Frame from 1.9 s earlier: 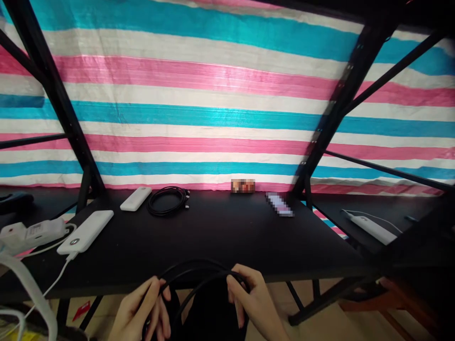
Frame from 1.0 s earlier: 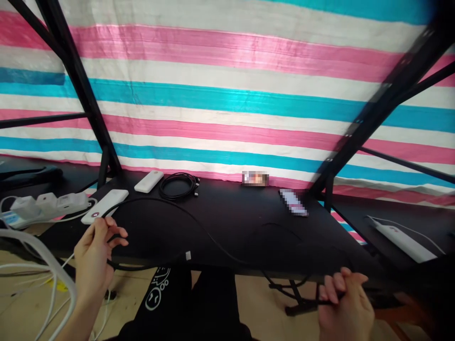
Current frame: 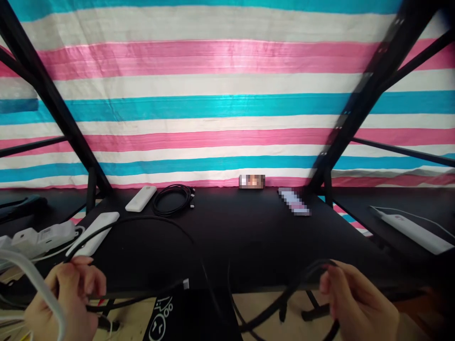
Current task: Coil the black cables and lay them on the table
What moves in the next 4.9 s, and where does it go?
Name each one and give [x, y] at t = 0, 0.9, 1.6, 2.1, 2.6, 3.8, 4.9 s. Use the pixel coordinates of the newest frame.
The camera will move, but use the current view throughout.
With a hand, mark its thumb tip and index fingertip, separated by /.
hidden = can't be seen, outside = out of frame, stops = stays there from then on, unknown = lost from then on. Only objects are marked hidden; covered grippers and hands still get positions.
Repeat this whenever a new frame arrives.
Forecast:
black cable with silver plugs: [213, 279] [195, 239] [163, 247] [174, 254] [173, 251] [159, 248] [172, 279]
left hand: [85, 252]/[88, 275] [130, 218]/[136, 228] [73, 232]/[85, 236] [80, 233]/[85, 239] [83, 235]/[93, 239] [97, 224]/[100, 244] [167, 249]/[163, 270]

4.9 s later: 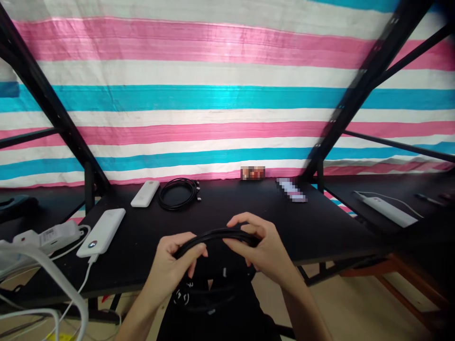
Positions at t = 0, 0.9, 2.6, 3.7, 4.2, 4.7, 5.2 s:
black cable with silver plugs: [213, 265] [205, 221] [218, 258] [197, 287] [203, 246] [186, 213] [196, 203]
left hand: [203, 239]/[200, 258] [183, 222]/[186, 229] [193, 248]/[193, 252] [202, 276]/[198, 273] [198, 242]/[183, 247] [163, 213]/[164, 231] [178, 206]/[180, 222]
right hand: [227, 238]/[231, 229] [224, 230]/[233, 256] [254, 234]/[246, 219] [218, 260]/[203, 259] [213, 231]/[214, 215] [222, 222]/[202, 219] [210, 223]/[214, 201]

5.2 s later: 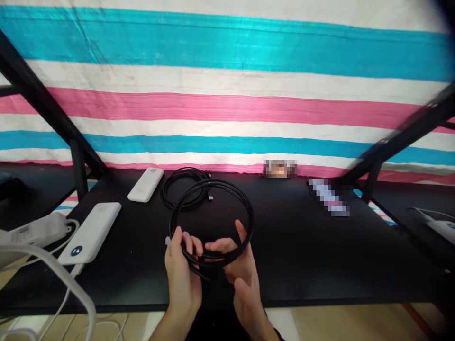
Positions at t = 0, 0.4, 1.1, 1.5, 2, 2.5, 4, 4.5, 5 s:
black cable with silver plugs: [211, 224] [210, 174] [216, 182] [212, 179] [220, 206] [222, 217] [197, 191] [204, 187] [205, 186]
left hand: [183, 224]/[185, 248] [180, 181]/[187, 194] [208, 188]/[203, 197] [205, 189]/[200, 196] [212, 193]/[202, 199] [214, 191]/[205, 205] [181, 181]/[174, 197] [186, 176]/[182, 194] [182, 183]/[178, 203]
right hand: [237, 283]/[239, 223] [209, 240]/[225, 176] [215, 207]/[215, 199] [234, 191]/[224, 190] [232, 192]/[237, 178] [230, 193]/[227, 189] [207, 213]/[203, 214] [220, 206]/[216, 201] [224, 196]/[217, 193]

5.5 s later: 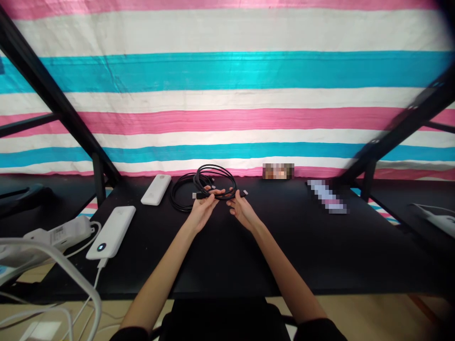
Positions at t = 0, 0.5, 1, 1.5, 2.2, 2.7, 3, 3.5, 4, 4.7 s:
black cable with silver plugs: [215, 184] [220, 178] [234, 187] [235, 194] [223, 212] [227, 211] [232, 196] [234, 186] [225, 185] [236, 191]
left hand: [215, 195]/[211, 187] [214, 194]/[211, 192] [230, 204]/[222, 200] [219, 196]/[208, 186] [201, 185]/[215, 196] [211, 189]/[202, 207] [209, 190]/[218, 195] [234, 209]/[230, 202] [226, 201]/[221, 198] [215, 198]/[214, 197]
right hand: [236, 189]/[229, 190] [234, 192]/[230, 190] [248, 184]/[251, 199] [245, 188]/[258, 200] [237, 187]/[237, 201] [235, 192]/[245, 201] [249, 186]/[256, 200] [248, 184]/[254, 202] [236, 191]/[233, 197] [244, 191]/[242, 196]

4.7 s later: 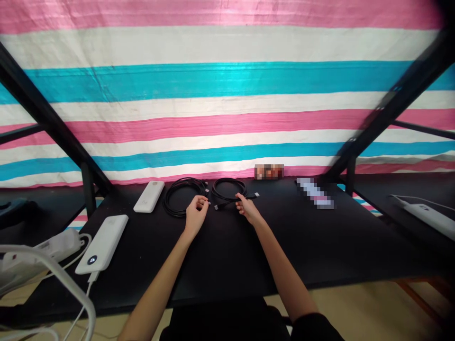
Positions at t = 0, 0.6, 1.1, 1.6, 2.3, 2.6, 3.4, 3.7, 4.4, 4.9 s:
left hand: [208, 202]/[207, 201] [197, 203]/[197, 205] [196, 199]/[196, 199] [196, 204]/[197, 204] [197, 199]/[198, 200] [194, 196]/[192, 199] [189, 194]/[189, 196] [189, 194]/[191, 203] [202, 209]/[199, 206] [197, 200]/[195, 202]
right hand: [236, 193]/[235, 198] [241, 198]/[243, 208] [235, 196]/[237, 208] [231, 199]/[234, 211] [230, 201]/[233, 213] stops

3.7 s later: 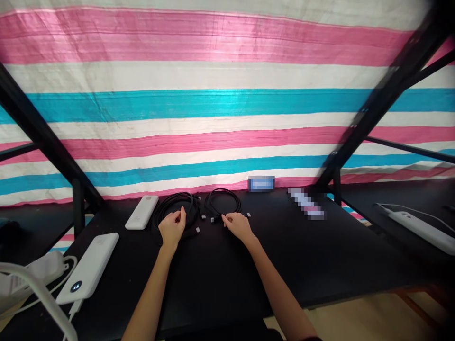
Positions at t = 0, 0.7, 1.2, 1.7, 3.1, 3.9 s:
black cable with silver plugs: [174, 216] [177, 217] [175, 216] [172, 212] [165, 210] [205, 228]
left hand: [183, 209]/[185, 218] [196, 223]/[194, 220] [191, 214]/[189, 216] [181, 208]/[180, 209] [175, 214]/[169, 216] [209, 229]/[201, 244]
right hand: [223, 215]/[226, 228] [223, 216]/[226, 228] [223, 216]/[226, 228] [223, 216]/[226, 228] [222, 217]/[226, 229] [222, 214]/[223, 207]

